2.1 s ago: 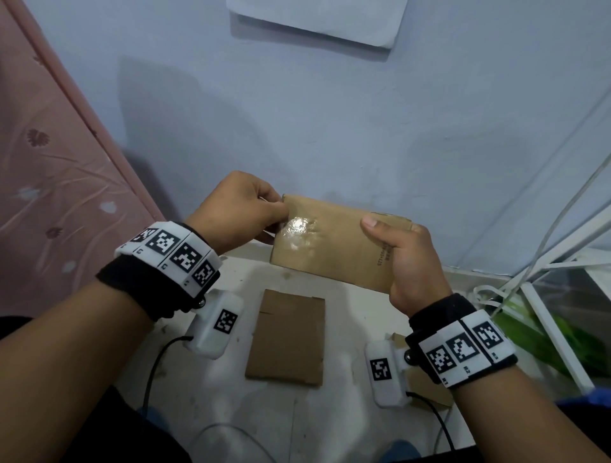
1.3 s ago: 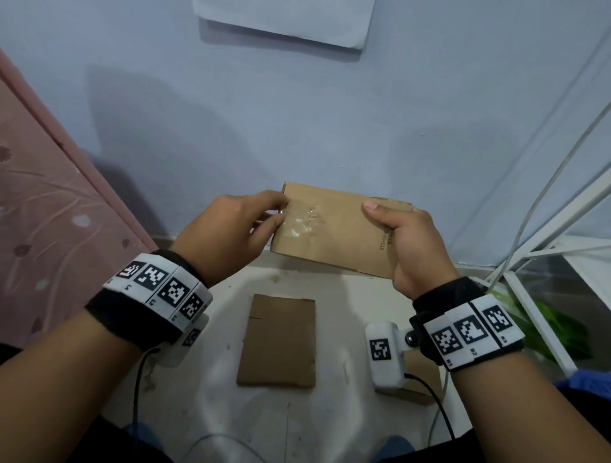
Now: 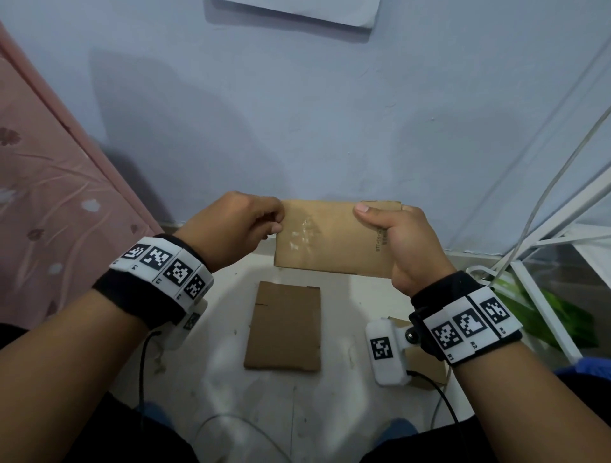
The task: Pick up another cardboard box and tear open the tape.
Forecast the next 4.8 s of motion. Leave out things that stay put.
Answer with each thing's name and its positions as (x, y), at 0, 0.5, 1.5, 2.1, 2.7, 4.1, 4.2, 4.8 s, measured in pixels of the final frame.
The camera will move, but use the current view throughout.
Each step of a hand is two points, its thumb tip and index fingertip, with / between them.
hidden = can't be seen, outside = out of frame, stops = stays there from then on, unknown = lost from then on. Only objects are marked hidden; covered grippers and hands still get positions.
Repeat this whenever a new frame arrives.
brown cardboard box: (336, 238) (338, 235) (328, 240) (337, 220) (344, 200) (339, 198) (336, 199) (315, 217)
strip of clear packing tape: (304, 234) (301, 230) (297, 238) (298, 212) (292, 221) (285, 230) (281, 231) (276, 204)
left hand: (277, 224)/(272, 225) (277, 220)/(274, 221) (255, 232)/(258, 233) (273, 175)/(267, 223) (276, 211)/(278, 213) (271, 222)/(276, 226) (268, 225)/(276, 228) (262, 198)/(268, 203)
right hand: (355, 208)/(350, 214) (356, 205)/(351, 213) (340, 210)/(344, 224) (355, 194)/(355, 215) (342, 205)/(345, 220) (327, 213)/(344, 235) (327, 212)/(340, 233) (357, 187)/(327, 194)

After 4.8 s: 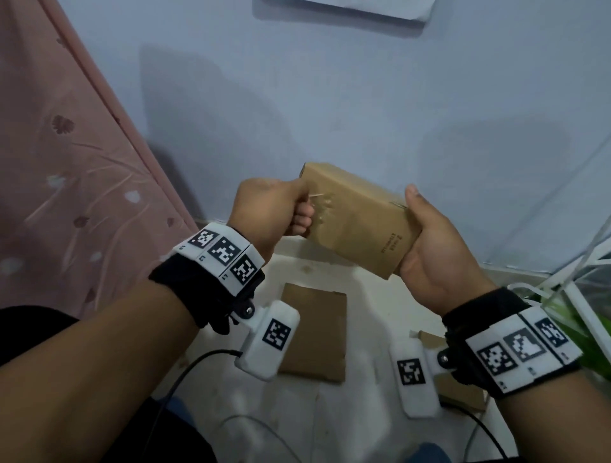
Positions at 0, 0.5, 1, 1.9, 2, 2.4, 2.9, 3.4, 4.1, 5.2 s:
brown cardboard box: (359, 219) (376, 191) (373, 192) (373, 186) (376, 188) (388, 212) (386, 207) (391, 231) (390, 224) (391, 248)
strip of clear packing tape: (318, 203) (324, 200) (319, 220) (323, 223) (329, 222) (346, 225) (347, 223) (341, 235) (335, 249) (317, 244)
left hand: (304, 196)/(310, 202) (316, 186)/(316, 195) (309, 209)/(309, 216) (312, 216)/(329, 232) (316, 217)/(331, 234) (325, 226)/(341, 242) (342, 210)/(341, 237) (336, 242)/(324, 253) (330, 256)/(316, 265) (307, 252)/(316, 238)
right hand: (408, 189)/(372, 195) (395, 208)/(377, 213) (388, 210)/(389, 217) (393, 201)/(394, 216) (401, 201)/(402, 212) (425, 203)/(412, 197) (414, 202)/(411, 206) (425, 210)/(422, 205) (419, 208)/(418, 212) (423, 220)/(422, 217)

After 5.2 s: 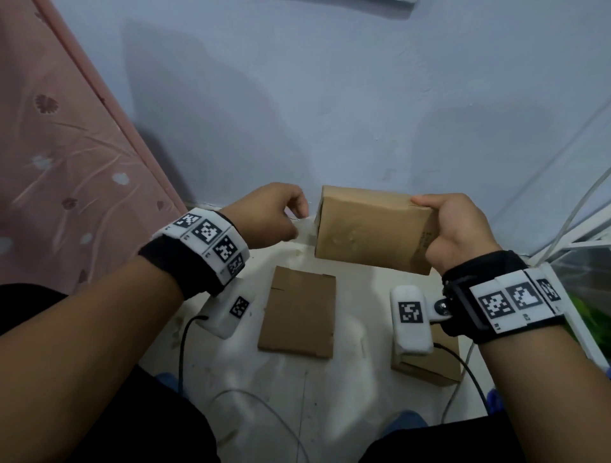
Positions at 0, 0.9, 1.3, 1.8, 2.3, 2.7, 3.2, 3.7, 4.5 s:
brown cardboard box: (374, 229) (309, 239) (320, 226) (313, 224) (310, 218) (312, 216) (313, 207) (313, 209) (328, 204)
strip of clear packing tape: (305, 225) (320, 219) (322, 213) (308, 208) (295, 207) (294, 210) (313, 202) (305, 201) (299, 202)
left hand: (295, 233)/(303, 220) (296, 223)/(316, 219) (300, 218)/(320, 206) (278, 218)/(291, 182) (261, 197)/(278, 173) (298, 158)/(294, 184) (328, 205)/(272, 189) (305, 201)/(266, 182) (282, 210)/(287, 166)
right hand: (405, 202)/(404, 200) (309, 267)/(319, 203) (317, 256)/(331, 198) (320, 259)/(331, 202) (338, 249)/(343, 203) (343, 248)/(340, 203) (358, 241)/(350, 197) (357, 245)/(354, 197) (360, 247)/(377, 179)

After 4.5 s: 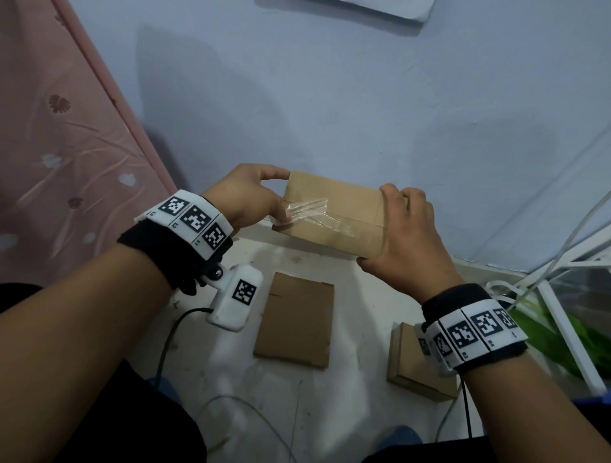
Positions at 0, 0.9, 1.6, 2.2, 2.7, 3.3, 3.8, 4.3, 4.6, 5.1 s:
brown cardboard box: (332, 214) (336, 221) (324, 235) (323, 237) (356, 243) (352, 233) (341, 225) (342, 223) (346, 223) (381, 232)
strip of clear packing tape: (304, 211) (293, 204) (283, 241) (292, 238) (320, 217) (323, 231) (318, 227) (322, 222) (325, 222) (354, 221)
left hand: (286, 218)/(293, 174) (256, 181)/(275, 175) (313, 224)/(273, 234) (282, 236)/(288, 229) (302, 225)/(317, 213) (302, 235)/(319, 221) (334, 221)/(304, 235) (317, 218)/(316, 230) (321, 221)/(327, 231) (328, 218)/(350, 198)
right hand: (362, 258)/(382, 192) (385, 255)/(383, 197) (382, 259)/(367, 206) (342, 275)/(368, 214) (326, 261)/(357, 206) (332, 272)/(360, 217) (326, 260)/(349, 211) (323, 256)/(351, 207) (329, 254)/(356, 208) (369, 258)/(401, 210)

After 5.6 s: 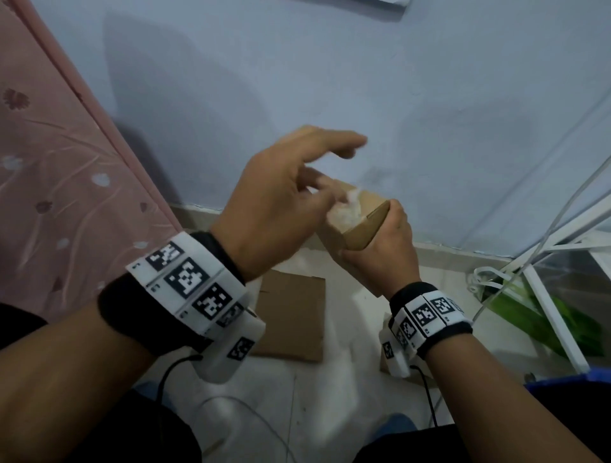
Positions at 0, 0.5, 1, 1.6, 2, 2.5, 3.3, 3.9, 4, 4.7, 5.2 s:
brown cardboard box: (358, 231) (342, 231) (296, 204) (292, 197) (288, 189) (278, 186) (269, 226) (275, 236) (274, 234) (265, 274) (259, 267)
strip of clear packing tape: (347, 210) (344, 223) (355, 246) (328, 218) (326, 213) (318, 207) (292, 233) (302, 239) (302, 241) (278, 268) (302, 261)
left hand: (332, 190)/(361, 140) (279, 100)/(282, 90) (290, 172)/(271, 183) (300, 173)/(283, 186) (291, 161)/(274, 172) (279, 149)/(259, 166) (284, 184)/(246, 196) (290, 189)/(256, 197) (293, 193)/(257, 202) (290, 211)/(268, 201) (269, 200)/(247, 201)
right hand: (340, 249)/(388, 203) (337, 259)/(372, 215) (321, 262)/(345, 193) (328, 215)/(340, 230) (330, 215)/(332, 218) (325, 212)/(329, 217) (295, 236)/(309, 246) (304, 241)/(323, 253) (296, 246)/(323, 235) (284, 275)/(289, 275) (300, 250)/(311, 251)

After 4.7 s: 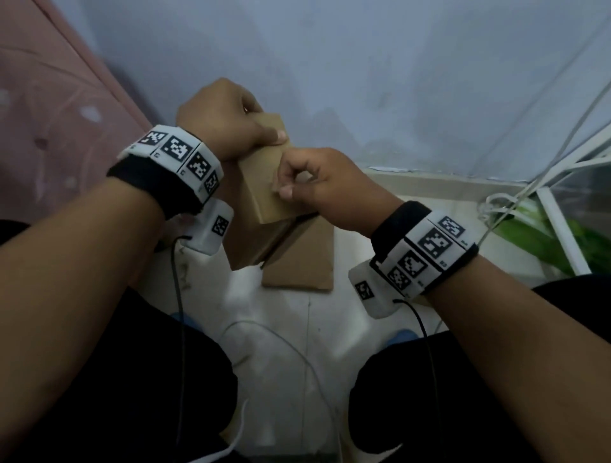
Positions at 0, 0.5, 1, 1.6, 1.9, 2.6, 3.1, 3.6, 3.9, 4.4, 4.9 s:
brown cardboard box: (267, 196) (263, 194) (275, 141) (281, 113) (275, 116) (295, 115) (319, 118) (329, 130) (323, 139) (318, 145) (302, 147)
strip of clear packing tape: (278, 185) (300, 172) (325, 152) (333, 184) (331, 167) (317, 127) (300, 139) (323, 140) (332, 147) (359, 160) (371, 168)
left hand: (287, 130)/(264, 123) (266, 122)/(243, 126) (256, 70)/(212, 93) (269, 50)/(225, 81) (248, 39)/(217, 70) (331, 79)/(283, 115) (303, 100)/(272, 110) (314, 101)/(283, 93) (313, 109)/(283, 97) (308, 119)/(281, 105) (293, 125)/(271, 111)
right hand: (284, 191)/(290, 193) (297, 160)/(308, 161) (324, 138)/(339, 171) (305, 159)/(319, 177) (314, 150)/(317, 155) (320, 130)/(325, 140) (307, 156)/(310, 162) (331, 144)/(331, 148) (361, 150)/(358, 155) (388, 159)/(400, 155) (407, 170)/(417, 165)

